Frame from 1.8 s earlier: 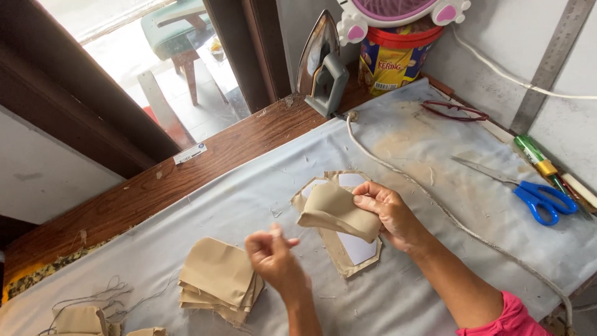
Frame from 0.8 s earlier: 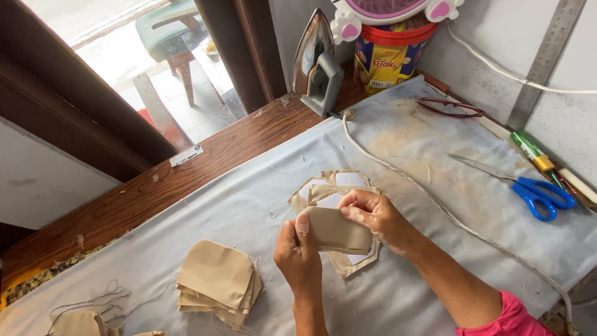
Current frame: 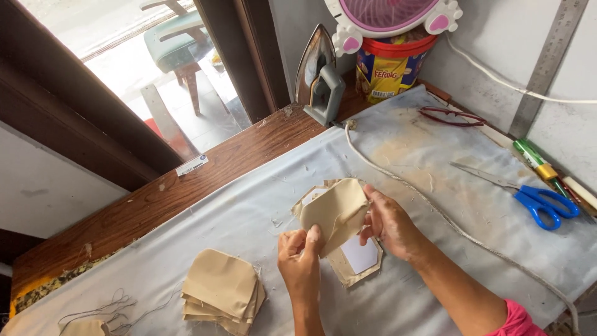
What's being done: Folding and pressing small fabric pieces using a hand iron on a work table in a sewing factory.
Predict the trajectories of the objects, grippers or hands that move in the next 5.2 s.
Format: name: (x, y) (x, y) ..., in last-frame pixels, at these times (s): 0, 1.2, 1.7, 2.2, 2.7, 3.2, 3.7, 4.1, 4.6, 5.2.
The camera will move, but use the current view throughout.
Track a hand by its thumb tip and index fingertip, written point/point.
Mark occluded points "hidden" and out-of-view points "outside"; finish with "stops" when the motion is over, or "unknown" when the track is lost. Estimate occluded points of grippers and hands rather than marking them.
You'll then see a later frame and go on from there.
beige fabric pocket flap: (334, 215) (314, 242) (313, 210) (338, 235) (316, 211) (231, 261) (234, 266) stops
beige fabric pocket flap: (357, 255) (357, 255) (357, 255) (357, 255) (357, 255) (357, 255) (352, 242) (344, 239) (337, 235) (345, 235)
beige fabric pocket flap: hidden hidden hidden hidden hidden hidden hidden (312, 206) (309, 200) (301, 223)
left hand: (315, 229)/(315, 250) (290, 227)/(298, 231) (314, 226)/(316, 221) (328, 245)/(334, 224) (294, 226)/(295, 220) (221, 278)/(168, 293) (322, 238)/(312, 220) (309, 230)/(300, 218) (303, 229)/(300, 221) (309, 232)/(290, 232)
right hand: (367, 189)/(346, 198) (358, 226)/(350, 235) (339, 232)/(337, 240) (350, 209)/(340, 196) (346, 216)/(350, 220) (355, 208)/(354, 202) (349, 218)/(355, 208) (352, 207)/(354, 185) (343, 214)/(336, 214) (344, 214)/(346, 219)

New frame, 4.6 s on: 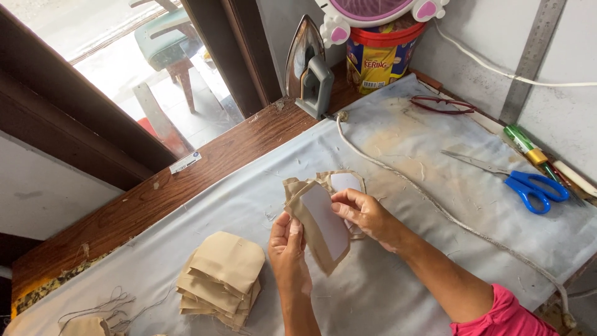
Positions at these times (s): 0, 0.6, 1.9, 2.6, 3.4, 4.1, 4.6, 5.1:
beige fabric pocket flap: (321, 225) (328, 224) (330, 231) (323, 236) (325, 242) (300, 232) (300, 230) (293, 235)
beige fabric pocket flap: (294, 192) (286, 214) (298, 203) stops
left hand: (294, 221)/(292, 214) (300, 224)/(281, 224) (324, 217)/(327, 207) (316, 216)/(317, 209) (313, 225)/(310, 208) (295, 231)/(299, 234) (303, 238)/(297, 222) (307, 233)/(297, 226)
right hand: (333, 205)/(327, 206) (334, 205)/(337, 210) (337, 208)/(335, 209) (335, 214)/(325, 212) (325, 223)/(332, 231) (323, 239)/(322, 234) (335, 230)/(336, 228) (331, 237)/(332, 236)

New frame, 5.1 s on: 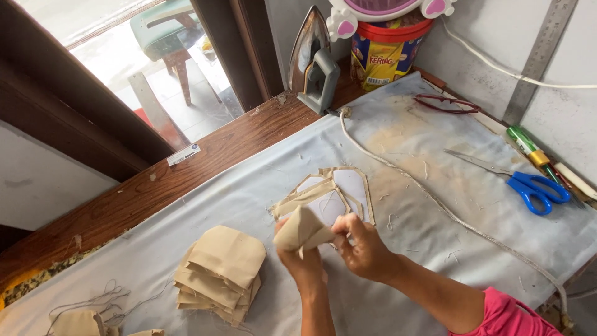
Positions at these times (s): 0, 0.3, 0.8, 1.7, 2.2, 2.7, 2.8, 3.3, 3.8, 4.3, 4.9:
beige fabric pocket flap: (304, 231) (309, 227) (315, 227) (326, 228) (310, 219) (324, 241) (325, 241) (333, 217) (316, 217) (234, 246) (234, 249)
left hand: (310, 230)/(300, 223) (280, 236)/(279, 221) (292, 232)/(283, 245) (300, 215)/(302, 238) (274, 222)/(285, 229) (310, 216)/(316, 224) (308, 216)/(314, 228) (333, 225)/(323, 218) (307, 221)/(292, 209) (216, 250)/(185, 250) (321, 230)/(310, 209)
right hand: (334, 235)/(336, 234) (352, 204)/(330, 209) (331, 211)/(330, 225) (340, 207)/(335, 217) (336, 210)/(338, 216) (348, 221)/(345, 232) (348, 223)/(344, 232) (351, 189)/(346, 193) (331, 218)/(331, 215) (351, 197)/(346, 195) (337, 213)/(345, 208)

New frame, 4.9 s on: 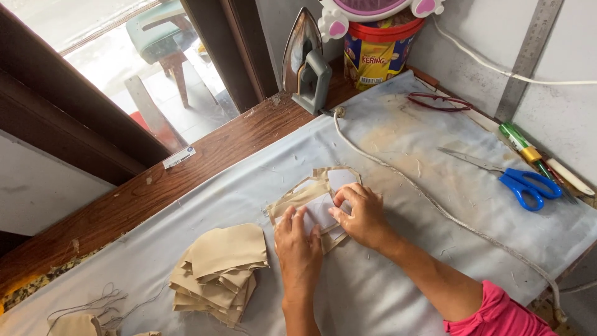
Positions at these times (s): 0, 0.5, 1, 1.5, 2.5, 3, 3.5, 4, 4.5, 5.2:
beige fabric pocket flap: (312, 211) (348, 220) (328, 225) (322, 226) (320, 241) (336, 226) (311, 233) (317, 226) (315, 218) (303, 216)
left hand: (315, 229)/(305, 208) (319, 218)/(322, 211) (313, 216)/(312, 209) (318, 217)/(319, 208) (316, 220)/(313, 219) (330, 228)/(330, 224) (297, 227)/(294, 239) (296, 232)/(291, 237) (340, 227)/(338, 217) (328, 228)/(325, 217)
right hand: (332, 212)/(339, 207) (345, 185)/(340, 191) (328, 206)/(329, 211) (331, 208)/(319, 198) (323, 219)/(316, 226) (332, 202)/(339, 214) (320, 226)/(321, 227) (338, 215)/(338, 217) (342, 208)/(337, 206) (342, 214)/(338, 209)

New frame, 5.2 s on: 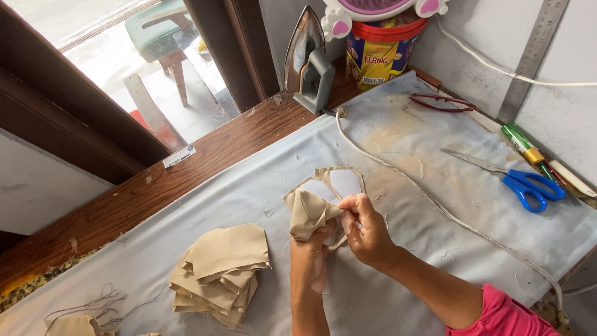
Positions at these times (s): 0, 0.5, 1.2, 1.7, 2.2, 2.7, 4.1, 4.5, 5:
beige fabric pocket flap: (312, 216) (286, 231) (303, 249) (326, 225) (321, 217) (327, 217) (223, 250) stops
beige fabric pocket flap: (317, 190) (317, 190) (317, 190) (317, 190) (317, 190) (317, 190) (317, 190) (340, 204) (328, 211)
left hand: (331, 228)/(328, 217) (281, 233)/(265, 234) (274, 234)/(274, 227) (264, 244)/(267, 221) (288, 215)/(292, 214) (325, 223)/(308, 212) (309, 226)/(294, 204) (310, 224)/(295, 208) (301, 228)/(302, 218)
right hand: (346, 214)/(341, 209) (351, 226)/(335, 223) (321, 239)/(324, 249) (341, 201)/(339, 213) (342, 193)/(337, 197) (336, 204)/(349, 204) (329, 214)/(337, 183) (330, 210)/(327, 212) (335, 213)/(338, 210)

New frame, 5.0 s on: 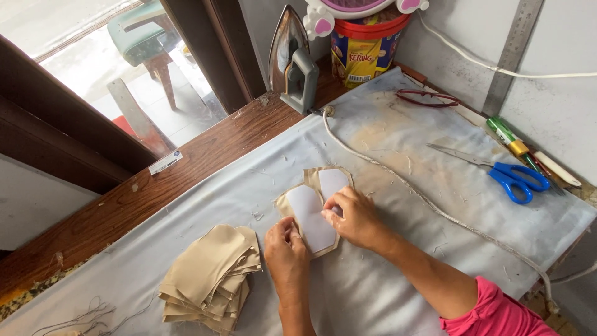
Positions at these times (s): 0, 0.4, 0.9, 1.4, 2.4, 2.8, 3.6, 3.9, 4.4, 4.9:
beige fabric pocket flap: (309, 218) (309, 213) (306, 206) (311, 231) (316, 241) (329, 228) (316, 221) (286, 233) (309, 222) (266, 243)
left hand: (291, 231)/(292, 221) (304, 226)/(300, 218) (303, 218)/(305, 228) (299, 217)/(300, 212) (311, 222)/(307, 214) (324, 232)/(324, 225) (332, 223)/(327, 209) (295, 230)/(286, 221) (327, 224)/(318, 213) (273, 235)/(269, 231)
right hand: (325, 214)/(328, 211) (324, 207)/(321, 195) (323, 200)/(323, 186) (314, 214)/(320, 223) (319, 211)/(299, 213) (324, 202)/(332, 214) (331, 201)/(340, 213) (318, 227)/(322, 231) (333, 218)/(333, 213) (323, 213)/(303, 209)

